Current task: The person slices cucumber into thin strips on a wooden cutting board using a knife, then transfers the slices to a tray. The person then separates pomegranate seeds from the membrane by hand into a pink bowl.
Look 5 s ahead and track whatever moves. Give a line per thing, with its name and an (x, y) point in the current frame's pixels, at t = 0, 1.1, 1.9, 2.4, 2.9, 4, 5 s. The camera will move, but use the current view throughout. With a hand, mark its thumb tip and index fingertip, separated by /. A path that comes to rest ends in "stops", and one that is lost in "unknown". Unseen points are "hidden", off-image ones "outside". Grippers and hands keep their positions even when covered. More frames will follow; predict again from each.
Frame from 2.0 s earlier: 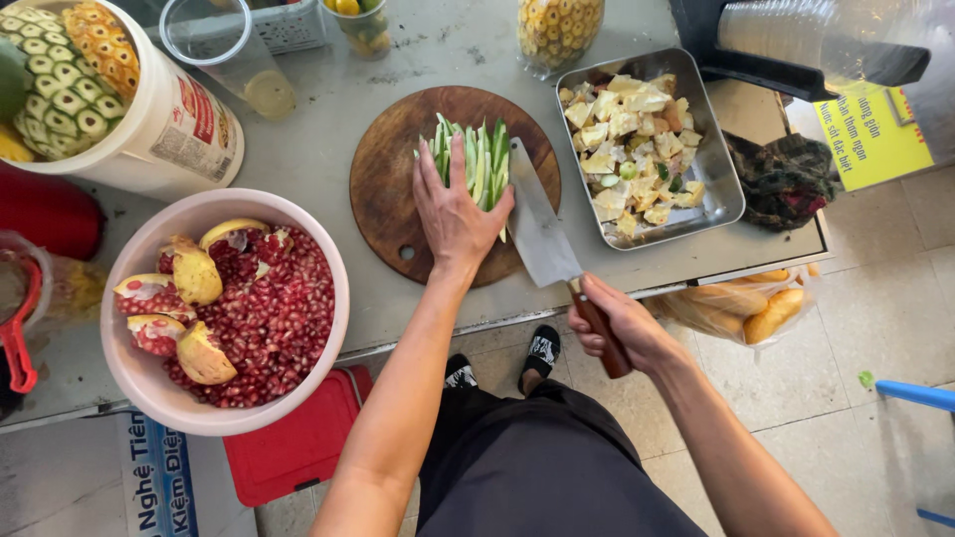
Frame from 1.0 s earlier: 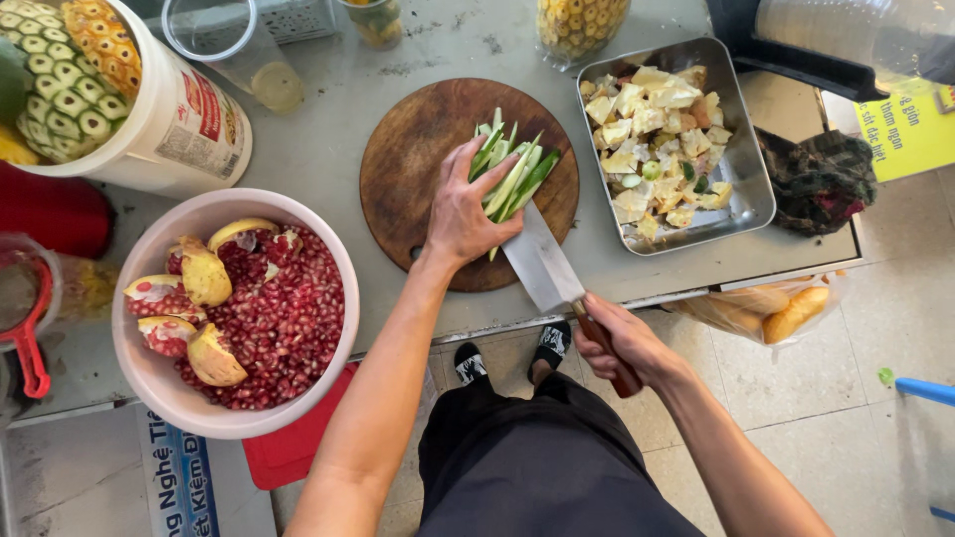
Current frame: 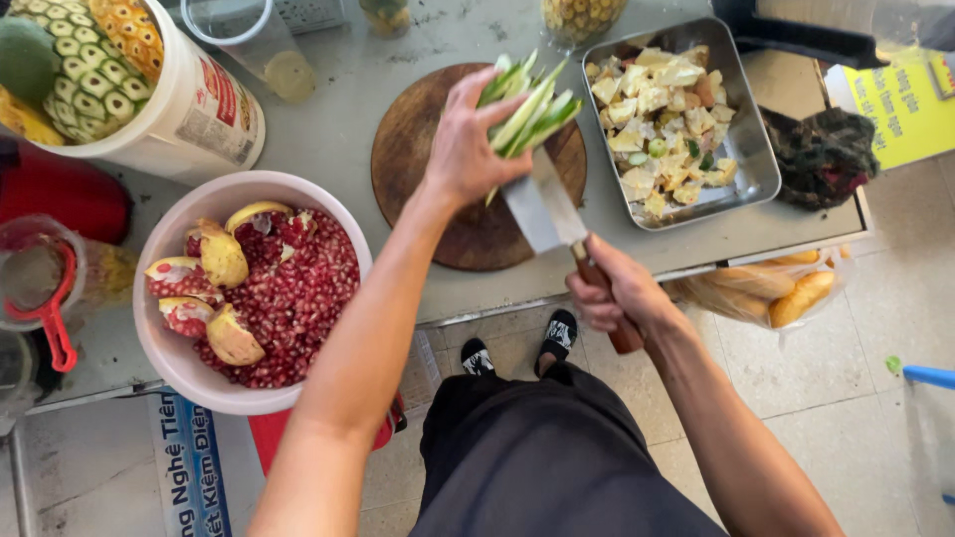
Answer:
cleaver with wooden handle: (558, 227) (553, 259) (530, 242) (530, 242) (540, 227) (580, 221) (395, 224)
bunch of cucumber strips: (527, 110) (541, 141) (503, 137) (501, 141) (493, 131) (462, 126) (655, 153)
left hand: (524, 152)/(527, 91) (531, 188)/(542, 130) (499, 180)/(508, 129) (501, 181)/(503, 130) (500, 169)/(491, 122) (482, 163)/(450, 118) (285, 276)/(310, 275)
right hand: (592, 231)/(593, 281) (591, 269)/(594, 330) (565, 249)/(556, 283) (568, 251)/(555, 276) (573, 230)/(561, 260) (626, 236)/(611, 252) (453, 284)/(434, 256)

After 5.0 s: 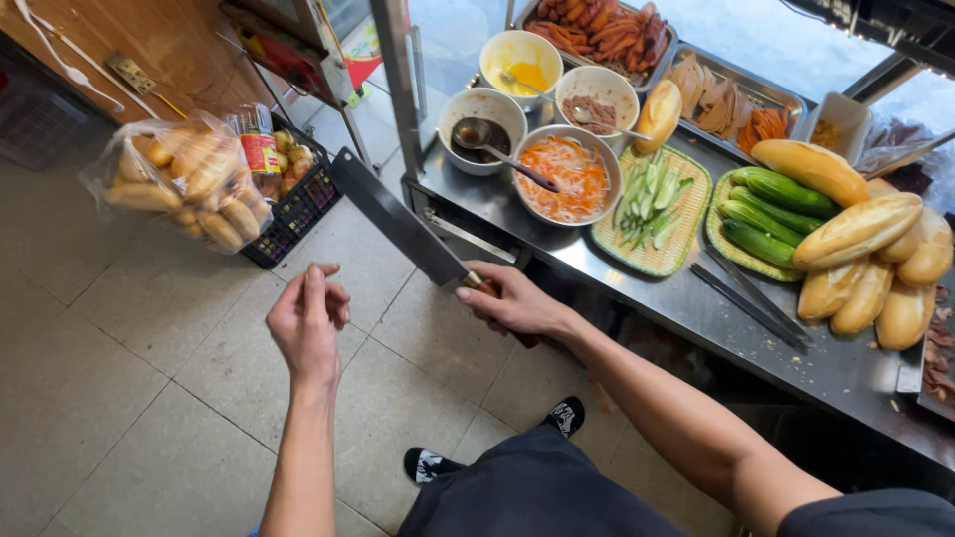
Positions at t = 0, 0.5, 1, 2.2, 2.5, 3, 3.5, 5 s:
cleaver with wooden handle: (418, 239) (480, 289) (495, 276) (537, 165) (533, 131) (523, 100) (476, 73) (402, 43)
pink bowl of pomegranate seeds: hidden hidden (203, 177) (203, 177) (203, 177) (264, 274) (373, 270) (407, 200)
left hand: (318, 270)/(339, 273) (416, 320)/(432, 321) (372, 340)/(411, 341) (419, 315)/(433, 307) (341, 267)/(355, 272) (340, 339)/(342, 338) (385, 353)/(382, 348) (313, 145)/(313, 149)
right hand: (461, 297)/(447, 271) (500, 341)/(495, 325) (512, 312)/(503, 307) (525, 235)/(542, 194) (525, 189)/(535, 159) (527, 164)/(540, 119) (488, 130)/(489, 85) (448, 116)/(442, 97)

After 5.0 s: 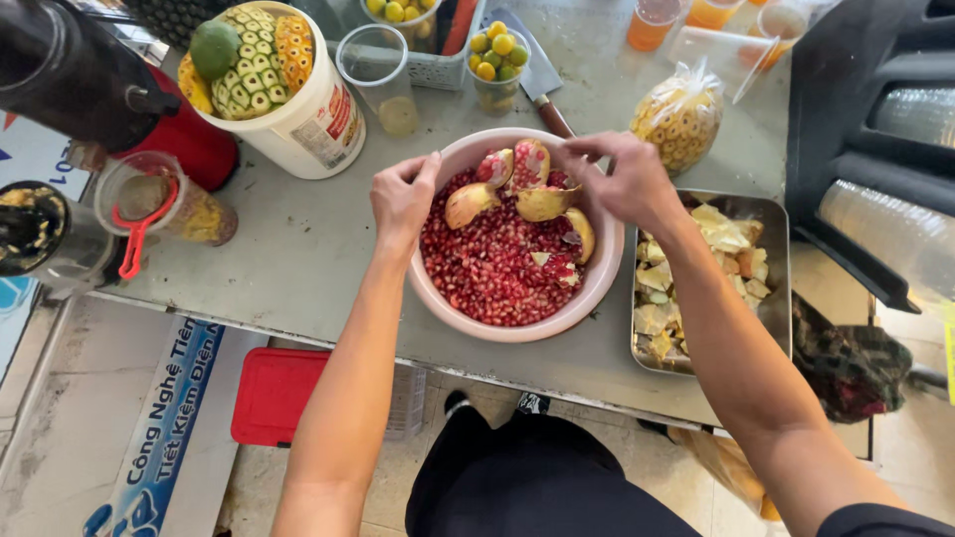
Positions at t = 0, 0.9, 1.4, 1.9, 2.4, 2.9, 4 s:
pink bowl of pomegranate seeds: (513, 236) (466, 181) stops
pomegranate chunk: (543, 201) (515, 148) (507, 161) (513, 167) (500, 151) (502, 154) (502, 170)
left hand: (434, 156)/(430, 158) (491, 120)/(499, 131) (493, 119)/(500, 136) (503, 130)/(502, 161) (502, 148)/(511, 133) (500, 150)/(509, 139) (503, 165)/(510, 152)
right hand: (569, 164)/(567, 144) (541, 140)/(520, 137) (515, 138)/(515, 150) (540, 143)/(516, 161) (523, 151)/(525, 148) (530, 148)/(523, 147) (534, 152)/(528, 167)

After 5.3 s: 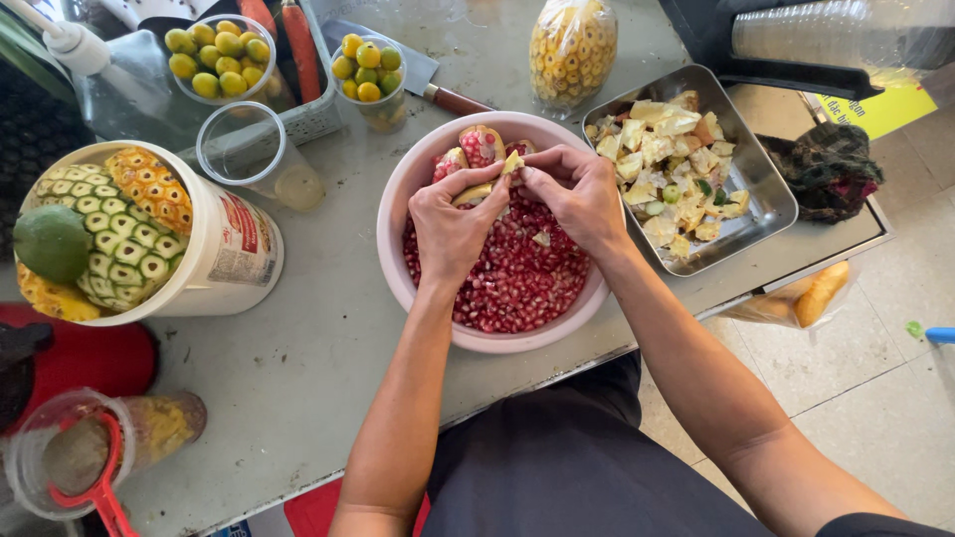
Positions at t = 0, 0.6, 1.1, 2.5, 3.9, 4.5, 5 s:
pomegranate chunk: (486, 185) (487, 181) (492, 183) (463, 178) (472, 172) (469, 172) (488, 167)
pale piece of pomegranate membrane: hidden hidden hidden (486, 147) (465, 136) (467, 133) (506, 117)
left hand: (506, 184)/(500, 162) (505, 178)/(498, 161) (507, 180)/(500, 162) (464, 155)/(459, 141) (446, 147)/(443, 133) (450, 147)/(447, 130) (487, 135)/(480, 115)
right hand: (531, 173)/(523, 165) (522, 178)/(518, 156) (532, 177)/(520, 161) (530, 159)/(523, 165) (492, 274)/(490, 256) (496, 240)/(495, 228) (501, 216)/(499, 211)

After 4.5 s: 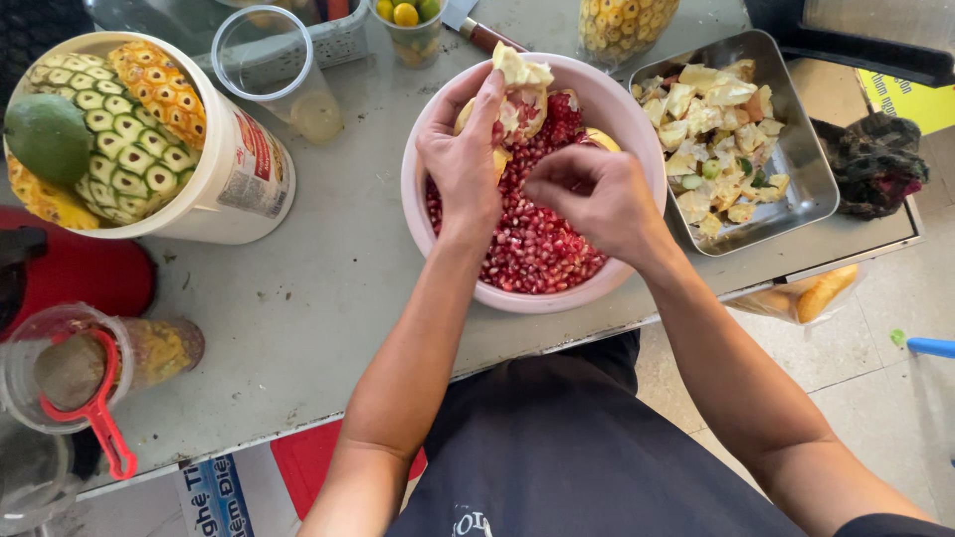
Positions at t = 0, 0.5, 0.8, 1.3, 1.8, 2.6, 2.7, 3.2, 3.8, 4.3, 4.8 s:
pomegranate chunk: (510, 113) (533, 109) (530, 107) (577, 136) (565, 136) (566, 153) (564, 149) (561, 145) (548, 144) stops
pale piece of pomegranate membrane: (519, 66) (568, 51) (566, 51) (636, 104) (746, 76) stops
left hand: (495, 81)/(492, 64) (538, 72)/(532, 48) (535, 71)/(531, 48) (596, 106)/(599, 106) (549, 86)/(589, 93) (562, 106)/(587, 138) (556, 100)/(579, 130) (555, 100)/(577, 125) (539, 95)/(561, 126) (531, 93)/(564, 127) (531, 94)/(563, 130)
right hand: (531, 192)/(531, 179) (539, 166)/(536, 162) (537, 166)/(533, 164) (646, 119)/(641, 114) (713, 120)/(714, 104) (614, 129)/(600, 126) (635, 125)/(619, 123) (642, 145)/(638, 131) (575, 131)/(565, 134) (567, 140)/(561, 134) (577, 135)/(559, 139)

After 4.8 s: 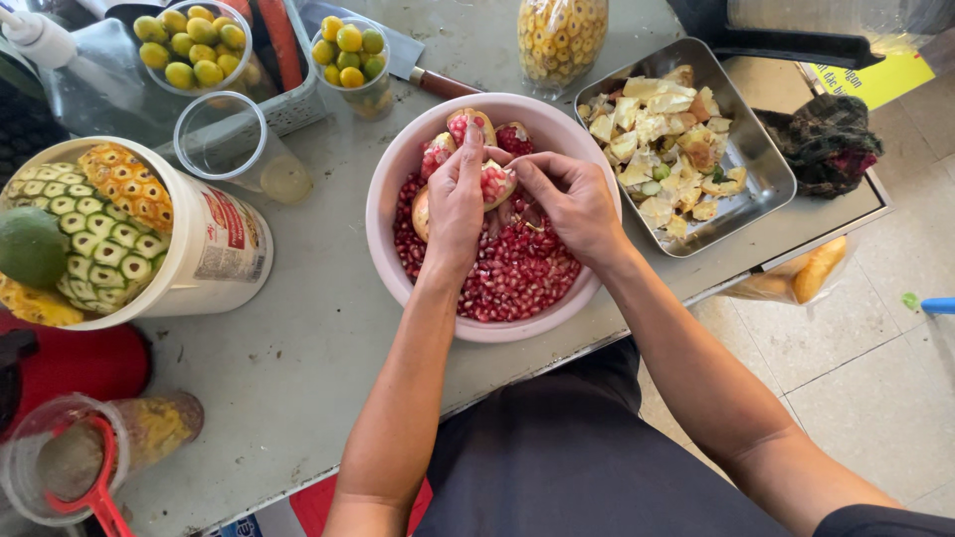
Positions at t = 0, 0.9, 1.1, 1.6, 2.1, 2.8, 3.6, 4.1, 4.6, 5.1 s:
pomegranate chunk: (495, 182) (493, 187) (491, 187) (496, 194) (499, 175) (495, 166) (501, 156) stops
left hand: (470, 136)/(508, 164) (462, 139)/(496, 167) (456, 140)/(494, 169) (450, 138)/(501, 171) (479, 150)/(502, 153) (489, 156)/(496, 137) (491, 146)/(493, 128) (502, 155)/(491, 133) (493, 147)/(489, 114) (495, 149)/(498, 129)
right hand: (522, 166)/(507, 171) (523, 175)/(509, 171) (514, 185)/(503, 167) (517, 171)/(512, 163) (517, 169)/(516, 160) (520, 168)/(519, 159) (528, 163)/(521, 162) (523, 171)/(524, 165) (535, 171)/(525, 159) (517, 175)/(517, 164)

